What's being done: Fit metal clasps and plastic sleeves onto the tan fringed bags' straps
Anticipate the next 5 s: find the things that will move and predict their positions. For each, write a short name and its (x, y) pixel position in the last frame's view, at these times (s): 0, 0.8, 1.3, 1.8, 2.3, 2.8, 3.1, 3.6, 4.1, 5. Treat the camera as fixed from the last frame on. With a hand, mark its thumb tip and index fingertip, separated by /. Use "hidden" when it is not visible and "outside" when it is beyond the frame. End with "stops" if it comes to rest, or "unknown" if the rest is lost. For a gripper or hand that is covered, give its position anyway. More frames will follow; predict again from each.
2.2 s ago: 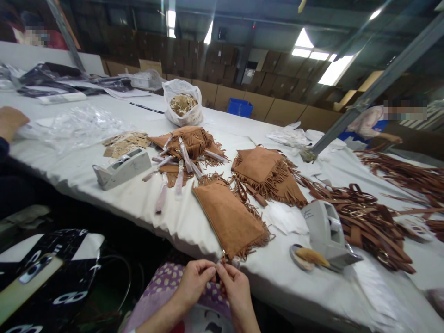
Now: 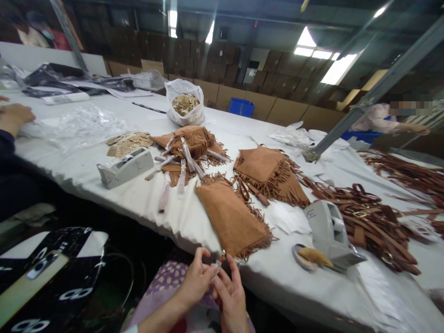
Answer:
left hand: (219, 262)/(211, 259) (208, 265)/(212, 261) (196, 272)/(195, 266) (209, 269)/(210, 266) (220, 269)/(219, 267) (219, 265)/(215, 269) (218, 264)/(215, 271) (216, 266)/(212, 271) (213, 270)/(209, 272) (211, 266)/(201, 265)
right hand: (217, 274)/(227, 255) (256, 246)/(256, 240) (254, 239)/(257, 231) (233, 256)/(226, 245) (230, 273)/(225, 265) (219, 270)/(216, 279) (222, 271)/(219, 275) (220, 271)/(217, 275) (214, 269)/(211, 282) (210, 270)/(214, 256)

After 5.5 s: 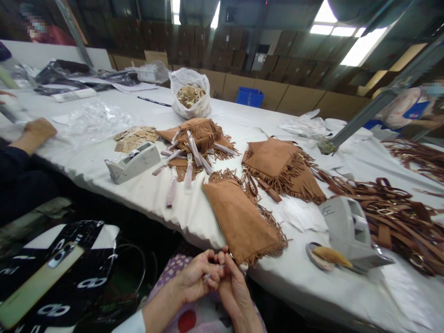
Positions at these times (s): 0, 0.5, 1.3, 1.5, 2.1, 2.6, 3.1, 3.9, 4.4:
left hand: (220, 276)/(217, 257) (222, 262)/(212, 255) (212, 284)/(207, 293) (205, 287)/(206, 290) (208, 277)/(201, 287) (209, 265)/(208, 260) (224, 275)/(223, 274) (232, 263)/(227, 270) (231, 260)/(225, 269)
right hand: (226, 253)/(224, 252) (235, 249)/(222, 244) (221, 258)/(223, 271) (223, 256)/(225, 270) (255, 258)/(243, 269) (257, 255)/(252, 256) (236, 268)/(232, 256) (236, 262)/(230, 257) (237, 263)/(230, 258)

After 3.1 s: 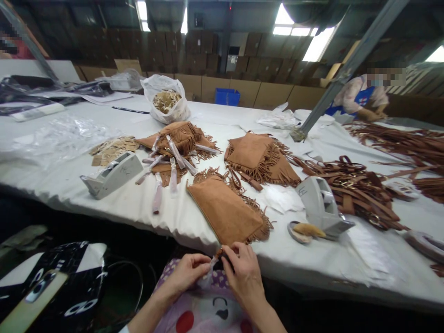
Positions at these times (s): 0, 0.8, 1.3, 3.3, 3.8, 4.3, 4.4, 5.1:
piece of clear tape: hidden hidden hidden (359, 218) (351, 234) (338, 256) (335, 260) (219, 253)
left hand: (214, 264)/(214, 265) (221, 252)/(218, 260) (220, 250)/(216, 260) unknown
right hand: (225, 256)/(221, 246) (226, 251)/(219, 248) (226, 252)/(220, 248) (359, 218)/(357, 222) (351, 235)/(349, 240) unknown

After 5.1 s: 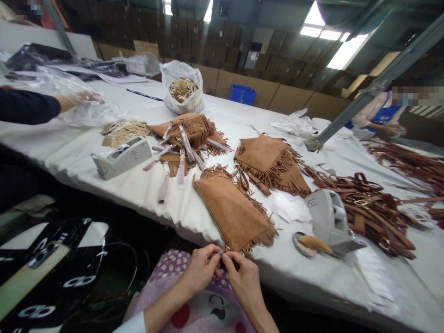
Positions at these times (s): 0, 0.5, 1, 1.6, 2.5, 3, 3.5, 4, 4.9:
left hand: (222, 253)/(225, 255) (218, 249)/(219, 247) (220, 248)/(225, 251) (223, 246)/(217, 259) (226, 249)/(220, 260) (222, 247)/(218, 257) (219, 250)/(217, 259) (220, 249)/(214, 257) (220, 261)/(223, 268)
right hand: (224, 253)/(221, 260) (224, 250)/(222, 260) (224, 249)/(222, 258) (226, 254)/(228, 252) (228, 256)/(231, 258) (238, 263)/(238, 257) (223, 263)/(235, 247) (220, 263)/(234, 244) (249, 252)/(248, 244)

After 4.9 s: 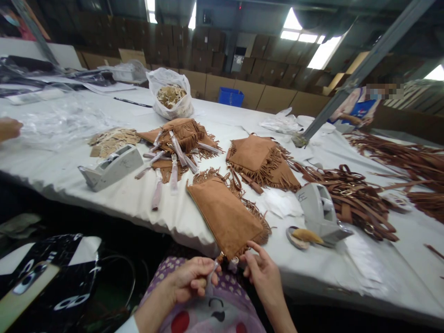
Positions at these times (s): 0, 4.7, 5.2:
tan fringed suede bag with strap: (226, 214) (179, 132) (179, 132)
tan fringed suede bag with strap: (251, 155) (273, 167) (253, 179)
left hand: (216, 263)/(219, 270) (254, 165)/(247, 168) unknown

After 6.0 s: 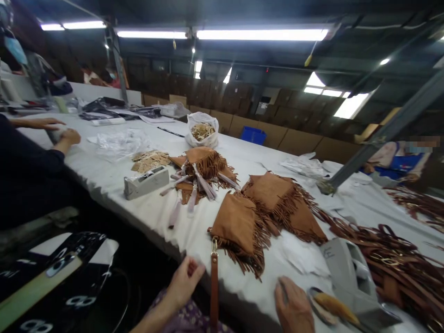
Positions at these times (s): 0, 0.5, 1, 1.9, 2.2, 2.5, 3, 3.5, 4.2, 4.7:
translucent white wrapping sleeve: hidden hidden outside outside outside outside outside outside (249, 261) (231, 274)
left hand: (206, 260)/(200, 267) (218, 298)/(219, 307) (218, 318)/(229, 300) (235, 287)/(238, 277) unknown
right hand: (278, 286)/(276, 280) (233, 318)/(238, 296) (239, 330)/(238, 306) (333, 327)/(327, 322) outside outside outside outside (251, 269)/(248, 270) (227, 286)/(223, 295)

